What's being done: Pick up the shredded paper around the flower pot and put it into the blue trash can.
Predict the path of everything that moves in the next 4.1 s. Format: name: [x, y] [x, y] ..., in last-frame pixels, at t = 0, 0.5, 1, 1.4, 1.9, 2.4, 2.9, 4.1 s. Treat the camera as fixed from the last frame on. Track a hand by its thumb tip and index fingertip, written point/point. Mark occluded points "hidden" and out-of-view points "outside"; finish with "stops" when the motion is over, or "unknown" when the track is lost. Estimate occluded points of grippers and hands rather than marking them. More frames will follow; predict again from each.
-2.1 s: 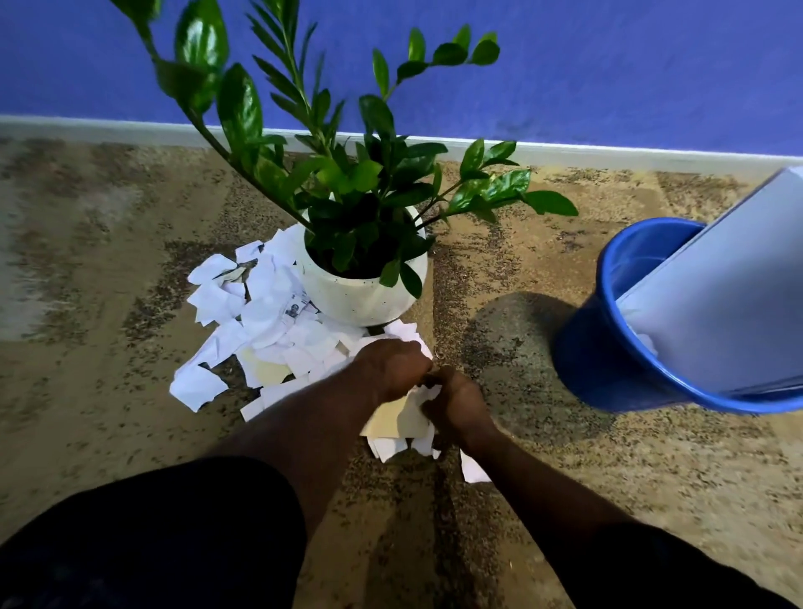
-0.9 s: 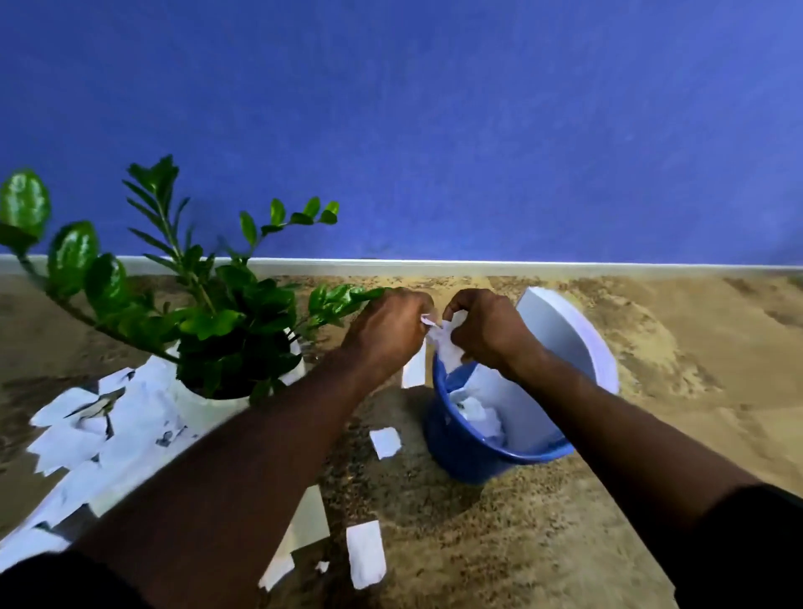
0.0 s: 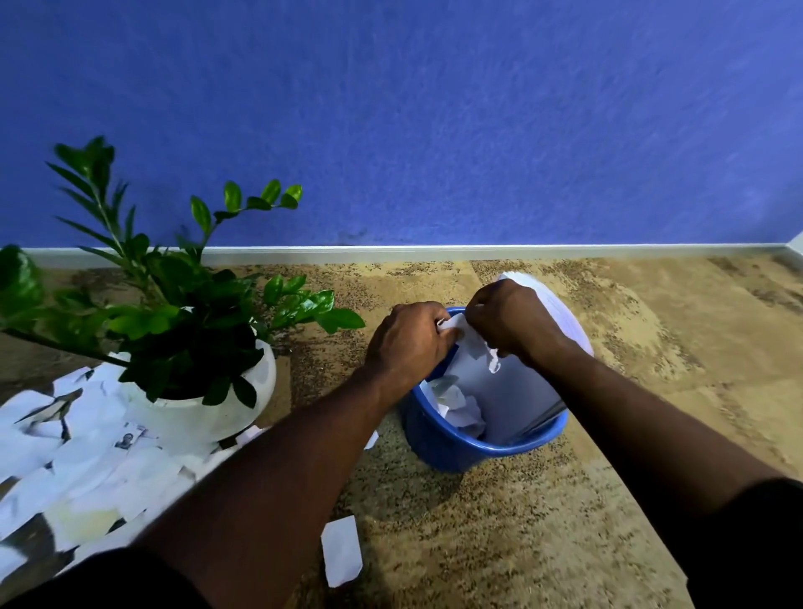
handful of torn white paper: [470, 339] [451, 408] hidden hidden hidden hidden hidden hidden
cream paper piece: [251, 528] [251, 528] [251, 528] [251, 528] [251, 528] [254, 546] [304, 418] hidden
small white paper scrap: [371, 439] [371, 439] [358, 433] [350, 429] [335, 438] [337, 437] [355, 350] hidden
left hand: [462, 326]/[450, 322] [425, 327]/[442, 314] [328, 422]/[329, 423] [285, 512]/[293, 450] [279, 475]/[283, 463] [267, 529]/[284, 487] [324, 388]/[354, 349] [351, 396]/[355, 402]
right hand: [475, 307]/[474, 316] [456, 310]/[445, 314] [340, 413]/[346, 413] [341, 432]/[346, 437] [350, 440]/[341, 446] [351, 434]/[344, 409] [373, 344]/[366, 331] [356, 379]/[352, 373]

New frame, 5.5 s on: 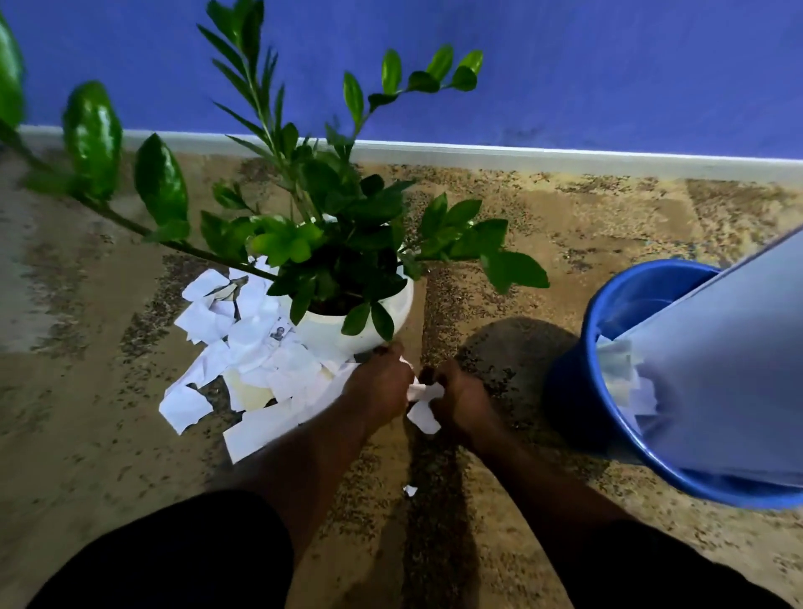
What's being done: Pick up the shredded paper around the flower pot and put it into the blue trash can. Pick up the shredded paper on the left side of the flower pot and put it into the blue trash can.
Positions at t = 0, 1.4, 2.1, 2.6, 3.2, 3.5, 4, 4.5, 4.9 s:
small bunch of white paper scraps: [423, 404] [512, 366] [685, 438] hidden hidden hidden hidden hidden hidden
handful of crumpled white paper: hidden hidden hidden hidden [353, 395] [352, 397] [339, 402] [380, 391] [528, 345]
left hand: [405, 388]/[401, 375] [495, 365]/[488, 387] [670, 373]/[713, 355] [468, 403]/[480, 365] [325, 405]/[287, 345] [347, 409]/[308, 352] [321, 385]/[318, 382] [360, 382]/[355, 364] [490, 341]/[474, 335]
right hand: [437, 396]/[437, 380] [550, 364]/[543, 366] [770, 363]/[763, 333] [499, 401]/[490, 390] [357, 406]/[404, 371] [350, 402]/[390, 369] [343, 394]/[353, 379] [395, 377]/[393, 367] [591, 338]/[576, 313]

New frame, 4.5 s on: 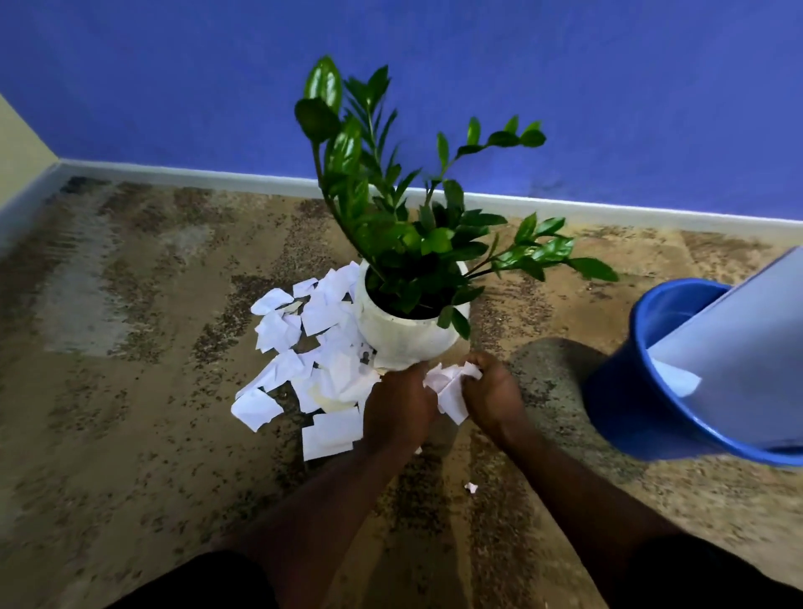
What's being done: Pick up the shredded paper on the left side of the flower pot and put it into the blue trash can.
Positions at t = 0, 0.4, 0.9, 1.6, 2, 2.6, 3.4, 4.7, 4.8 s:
handful of crumpled white paper: [450, 387] [594, 331] [721, 326] [717, 397] hidden hidden hidden hidden hidden
handful of white and cream paper: hidden hidden hidden hidden hidden [384, 397] [372, 394] [412, 393] [428, 393]
left hand: [437, 375]/[428, 363] [567, 325]/[547, 326] [693, 324]/[680, 304] [713, 344]/[724, 327] [652, 339]/[657, 287] [375, 446]/[353, 400] [358, 414]/[352, 383] [403, 414]/[383, 398] [417, 414]/[395, 395]
right hand: [463, 374]/[459, 368] [643, 324]/[627, 308] [759, 321]/[745, 321] [740, 324]/[735, 321] [674, 287]/[670, 260] [459, 479]/[460, 470] [384, 397]/[415, 388] [427, 401]/[424, 405] [452, 406]/[448, 407]

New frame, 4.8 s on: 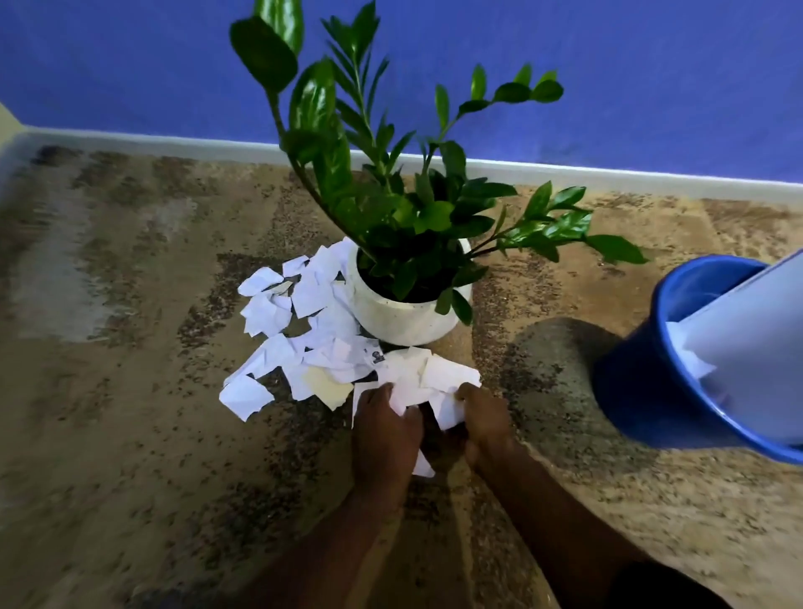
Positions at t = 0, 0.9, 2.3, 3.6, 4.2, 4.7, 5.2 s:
handful of white and cream paper: [427, 380] [742, 324] outside hidden hidden hidden hidden
rectangular white paper scrap: [361, 397] [361, 397] [361, 397] [361, 397] [361, 397] [383, 398] [436, 386]
narrow white paper scrap: [423, 466] [423, 466] hidden hidden [405, 471] [396, 440] [483, 391]
left hand: [415, 402]/[392, 381] [680, 389]/[653, 336] outside/[789, 266] [797, 321]/[786, 271] [386, 438]/[380, 405] [393, 413]/[374, 384] [432, 374]/[422, 366]
right hand: [452, 392]/[448, 394] outside/[777, 331] outside outside [418, 481]/[426, 440] [393, 427]/[409, 457] [471, 394]/[471, 415]

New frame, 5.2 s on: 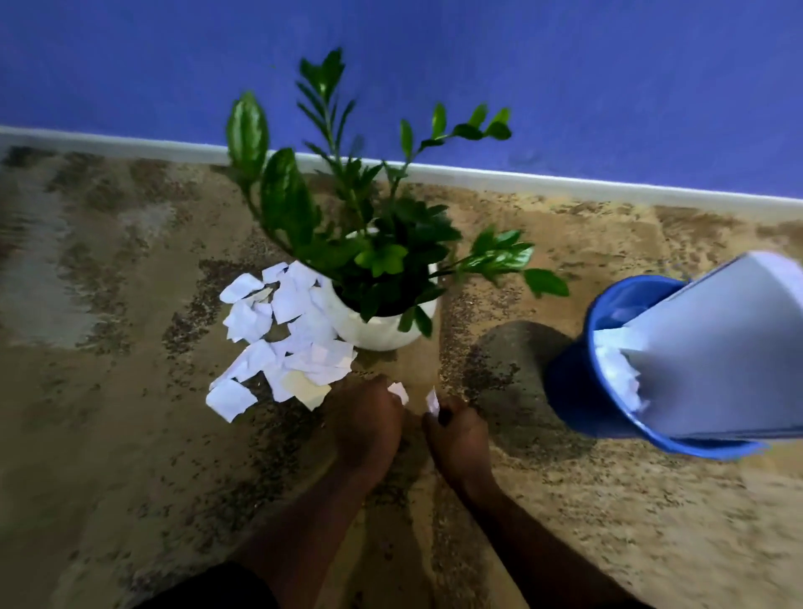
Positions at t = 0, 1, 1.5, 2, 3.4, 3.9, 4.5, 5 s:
bunch of white paper scraps: hidden hidden hidden hidden [268, 353] [316, 362] [498, 335] [661, 290]
large bunch of white paper scraps: hidden hidden hidden [290, 348] [293, 331] [374, 370] [593, 354] [757, 337]
left hand: [394, 383]/[387, 375] [517, 372]/[488, 367] [260, 392]/[263, 385] [289, 390]/[270, 331] [259, 355]/[263, 346] [316, 365]/[299, 362] [509, 342]/[488, 331] [669, 305]/[653, 297]
right hand: [427, 400]/[428, 418] [545, 327]/[554, 309] [341, 405]/[372, 377] [300, 400]/[296, 358] [317, 378]/[313, 346] [398, 365]/[393, 349] [623, 353]/[609, 350] outside/[782, 342]

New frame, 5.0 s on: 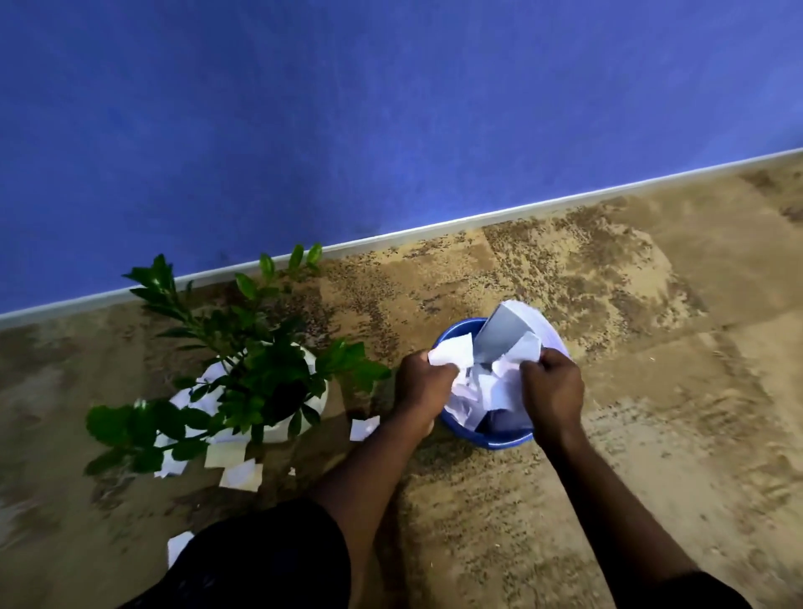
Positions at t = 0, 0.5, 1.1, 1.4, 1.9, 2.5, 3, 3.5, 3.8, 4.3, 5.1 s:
bunch of white paper scraps: [452, 355] [463, 339] [478, 353] [475, 360] [479, 376] hidden hidden hidden hidden hidden hidden
large bunch of white paper scraps: [508, 373] [528, 361] [529, 355] [525, 357] [521, 349] [478, 389] hidden hidden hidden hidden hidden
white paper piece with cut corner: [179, 546] [179, 546] [179, 546] [179, 546] [179, 546] [179, 546] [179, 546] [187, 542] [182, 537] [280, 475] hidden
square white paper scrap: [364, 428] [364, 428] [364, 428] [364, 428] [364, 428] [364, 428] [364, 428] [369, 426] [357, 432] [329, 437] hidden
left hand: [455, 368]/[451, 359] [470, 350]/[469, 349] [486, 366]/[477, 347] [483, 372]/[466, 347] [463, 371]/[459, 355] [456, 372]/[455, 350] [390, 426]/[391, 412] [199, 530]/[190, 548] [189, 534]/[192, 542] [272, 471]/[267, 457] [429, 372]/[419, 359]
right hand: [528, 368]/[520, 373] [548, 356]/[535, 350] [539, 351]/[538, 348] [539, 346]/[536, 355] [534, 344]/[528, 362] [513, 361]/[508, 344] [399, 417]/[394, 412] [349, 441]/[375, 422] [345, 448]/[349, 441] [316, 453]/[316, 447] [477, 385]/[485, 361]

